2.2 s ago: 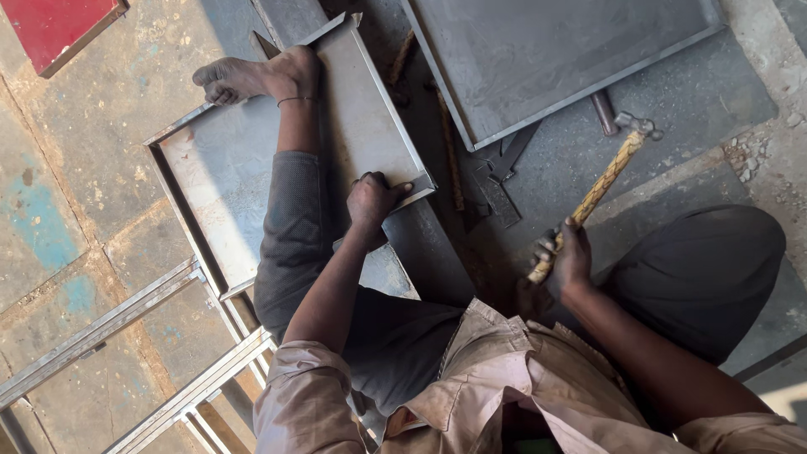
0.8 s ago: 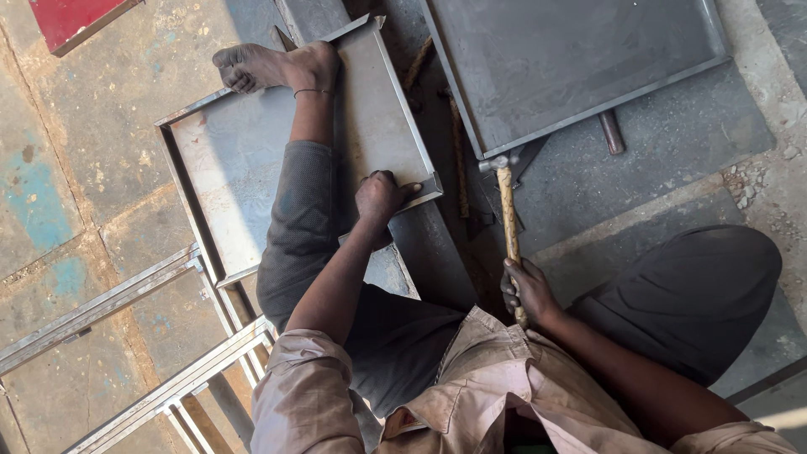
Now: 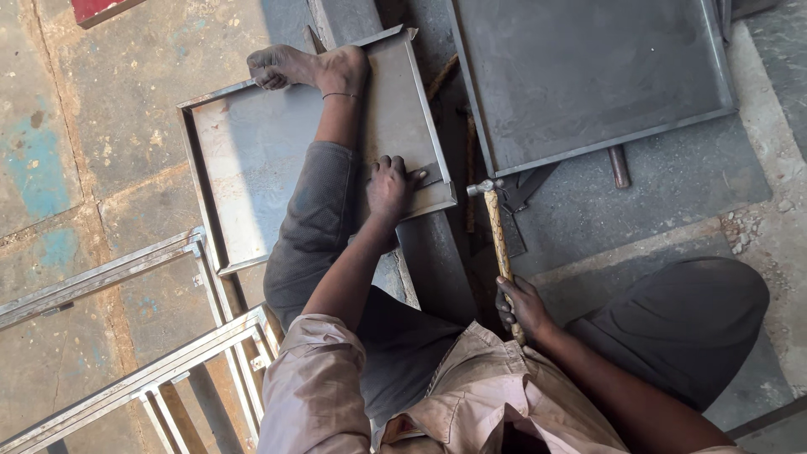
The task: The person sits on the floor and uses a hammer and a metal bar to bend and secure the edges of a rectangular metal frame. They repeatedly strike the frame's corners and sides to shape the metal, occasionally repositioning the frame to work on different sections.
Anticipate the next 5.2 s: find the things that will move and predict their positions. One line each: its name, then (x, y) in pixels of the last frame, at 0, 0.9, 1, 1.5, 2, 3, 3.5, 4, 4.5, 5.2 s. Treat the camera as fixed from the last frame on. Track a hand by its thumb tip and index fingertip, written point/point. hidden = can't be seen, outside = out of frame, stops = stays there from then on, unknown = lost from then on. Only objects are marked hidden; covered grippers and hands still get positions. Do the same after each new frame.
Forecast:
ball-peen hammer with yellow handle: (501, 250) (507, 237) (542, 215) (579, 202) (539, 207) (546, 184) (507, 200) (454, 193) (419, 206) (535, 167)
short flat metal bar: (422, 177) (430, 184) (428, 186) (432, 181) (432, 181) (435, 186) (437, 187) (428, 172) (429, 176) (440, 175)
left hand: (425, 176)/(398, 164) (426, 168)/(414, 171) (425, 170)/(415, 171) (427, 169)/(416, 171) (426, 170)/(418, 177) (431, 172)/(422, 174) (432, 171)/(422, 173) (412, 169)/(405, 168) (411, 169)/(406, 166) (430, 161)/(425, 164)
right hand: (503, 274)/(506, 287) (510, 259)/(511, 274) (536, 244)/(532, 257) (560, 233)/(553, 247) (518, 250)/(521, 263) (541, 237)/(554, 236) (543, 238)/(560, 228) (543, 206)/(510, 176) (520, 183)/(472, 173) (550, 216)/(565, 210)

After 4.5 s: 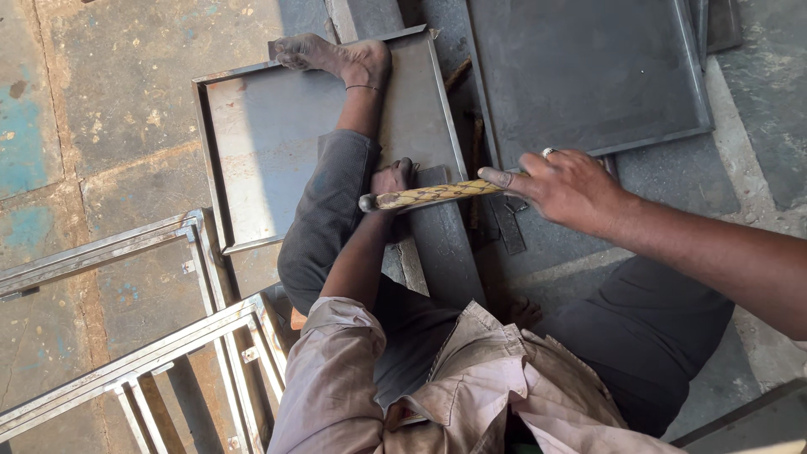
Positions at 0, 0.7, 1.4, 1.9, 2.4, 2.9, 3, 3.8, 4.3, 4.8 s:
ball-peen hammer with yellow handle: (435, 194) (540, 170) (515, 188) (504, 201) (520, 189) (511, 208) (504, 209) (508, 193) stops
short flat metal bar: (429, 178) (443, 176) (443, 177) (442, 177) (442, 167) (442, 175) (442, 179) (440, 180) (439, 175) (443, 183)
left hand: (412, 169)/(407, 166) (435, 161)/(428, 164) (438, 157)/(426, 165) stops
right hand: (533, 179)/(490, 166) (552, 216)/(565, 212) (529, 217)/(544, 214) (529, 232)/(544, 226) (531, 230)/(543, 227) (527, 239)/(540, 231) (526, 239)/(539, 232) (523, 226)/(536, 222) (520, 232)/(533, 221) (515, 232)/(529, 233)

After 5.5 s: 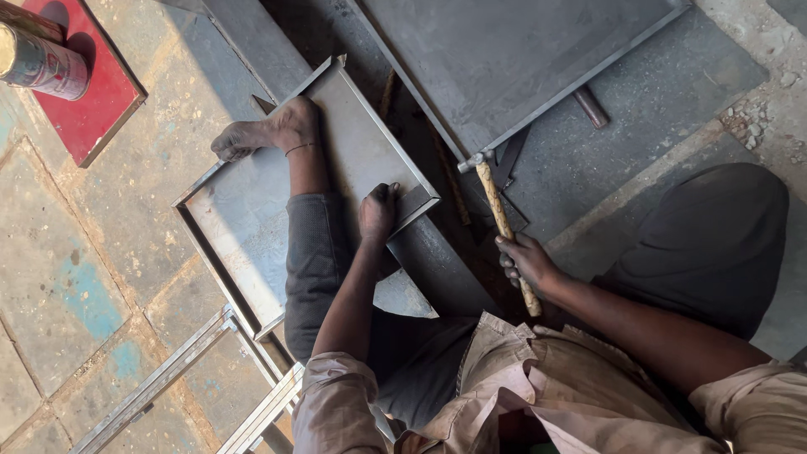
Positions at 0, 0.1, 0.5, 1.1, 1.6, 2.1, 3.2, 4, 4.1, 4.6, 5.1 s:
ball-peen hammer with yellow handle: (501, 224) (521, 204) (528, 207) (522, 208) (492, 245) (509, 206) (490, 197) (476, 215) (477, 221) (474, 215) (462, 209)
right hand: (496, 243)/(503, 251) (503, 233)/(509, 245) (505, 236)/(511, 247) (505, 237)/(512, 249) (497, 246)/(505, 253) (496, 232)/(502, 243) (501, 246)/(512, 237) (509, 245)/(521, 231) (504, 240)/(517, 226) (506, 241)/(519, 227) (493, 239)/(504, 224)

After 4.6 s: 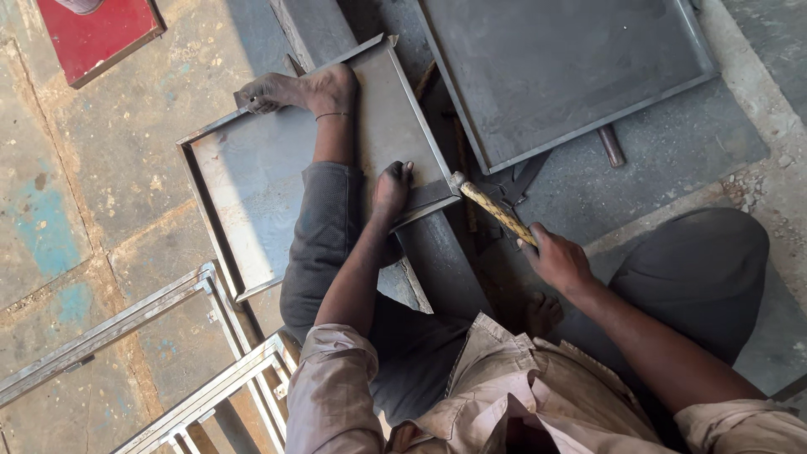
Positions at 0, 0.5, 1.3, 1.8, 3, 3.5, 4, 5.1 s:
ball-peen hammer with yellow handle: (496, 212) (486, 204) (506, 202) (559, 183) (600, 169) (602, 174) (594, 166) (509, 151)
small rectangular sheet-metal tray frame: (317, 169) (317, 169) (364, 219) (391, 269) (394, 248) stops
short flat metal bar: (427, 194) (426, 191) (451, 230) (448, 223) (444, 151) (446, 147) (444, 145) (425, 136)
left hand: (411, 160)/(407, 174) (409, 167)/(407, 182) (454, 242)/(441, 218) (446, 232)/(442, 215) (437, 159)/(395, 172) (435, 154)/(395, 165) (434, 152)/(395, 161) (421, 143)/(397, 167)
right hand: (524, 242)/(538, 231) (511, 237)/(524, 226) (501, 250)/(504, 244) (544, 230)/(550, 240) (573, 186)/(569, 194) (571, 186)/(567, 196) (551, 184)/(548, 194) (520, 176)/(524, 183)

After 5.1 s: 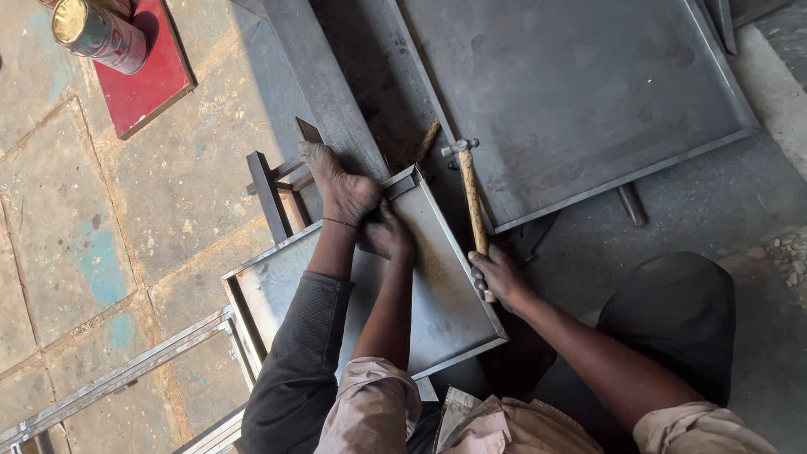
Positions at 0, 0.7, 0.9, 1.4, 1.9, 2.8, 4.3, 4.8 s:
ball-peen hammer with yellow handle: (475, 212) (529, 176) (462, 215) (467, 207) (505, 179) (529, 207) (482, 222) (471, 214)
left hand: (389, 199)/(372, 219) (391, 201)/(359, 217) (394, 201)/(368, 215) (392, 199)/(364, 219) (390, 199)/(368, 216) (322, 116)/(312, 136) (346, 132)/(307, 145) (300, 133)/(305, 150)
right hand: (486, 239)/(492, 245) (500, 231)/(501, 242) (472, 247)/(480, 254) (473, 244)/(479, 250) (494, 228)/(494, 238) (510, 245)/(512, 256) (487, 246)/(494, 256) (480, 247)/(488, 255)

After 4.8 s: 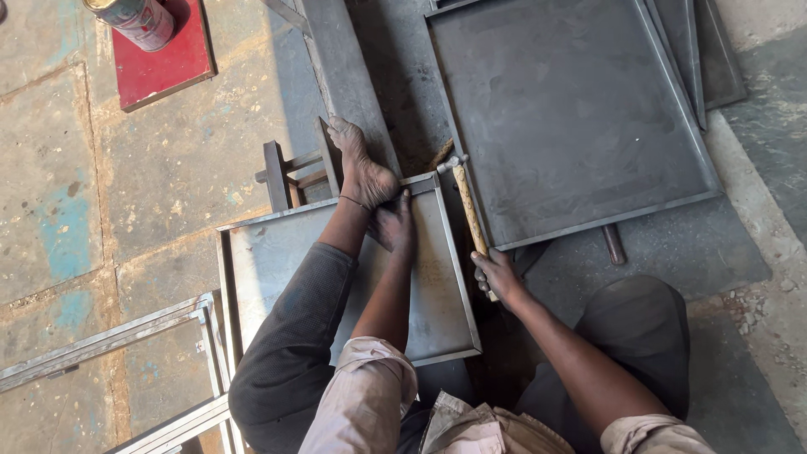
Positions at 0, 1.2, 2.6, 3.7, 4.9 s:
ball-peen hammer with yellow handle: (472, 222) (464, 217) (553, 191) (455, 208) hidden
small rectangular sheet-metal tray frame: (347, 284) (347, 284) (347, 284) (347, 284) (348, 268)
short flat metal bar: (419, 188) (399, 195) (407, 200) (409, 198) (417, 236)
left hand: (342, 113)/(333, 135) (314, 122)/(340, 136) (326, 127)/(360, 136) (401, 196)/(402, 183) (417, 251)/(405, 239)
right hand: (476, 253)/(482, 262) (490, 260)/(506, 252) (504, 236)/(501, 251) (483, 249)/(501, 239) (469, 299)/(482, 288)

